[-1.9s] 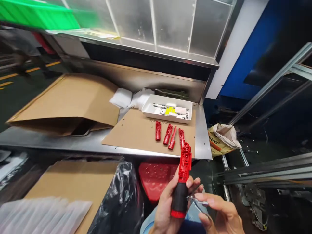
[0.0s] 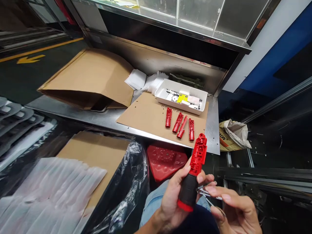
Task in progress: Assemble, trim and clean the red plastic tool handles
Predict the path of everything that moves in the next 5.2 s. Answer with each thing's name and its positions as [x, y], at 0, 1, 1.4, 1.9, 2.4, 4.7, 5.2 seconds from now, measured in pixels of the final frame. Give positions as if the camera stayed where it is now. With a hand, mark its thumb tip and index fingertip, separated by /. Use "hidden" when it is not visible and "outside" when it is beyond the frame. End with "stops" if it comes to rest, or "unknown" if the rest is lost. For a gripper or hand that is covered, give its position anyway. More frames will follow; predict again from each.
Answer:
red tool handle with black grip: [193, 173] [199, 180] [201, 179] [201, 178] [200, 179] hidden hidden
small metal nippers: [209, 198] [226, 208] [212, 207] [223, 202] [211, 204] [196, 132] [196, 132]
left hand: [194, 166]/[199, 172] [200, 175]/[205, 186] [201, 170]/[209, 180] [200, 168]/[206, 179] [198, 168]/[205, 185] unknown
right hand: [214, 210]/[225, 201] [234, 223]/[241, 214] [216, 222]/[227, 214] [236, 215]/[242, 209] [218, 217]/[227, 211] [179, 100]/[183, 100] unknown

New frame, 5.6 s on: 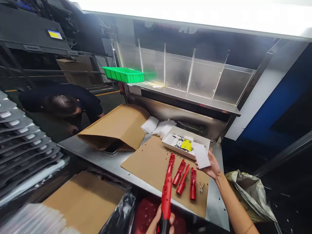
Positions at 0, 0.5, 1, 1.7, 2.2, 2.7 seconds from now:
red tool handle with black grip: hidden [178, 231] outside outside outside outside
white wiping pad: [201, 155] [192, 193] [190, 214] [196, 203] [197, 195] [196, 189]
right hand: [207, 150]/[196, 154] [191, 217]/[183, 200] outside/[181, 220] outside/[181, 221] [192, 230]/[182, 211] [191, 222]/[182, 204]

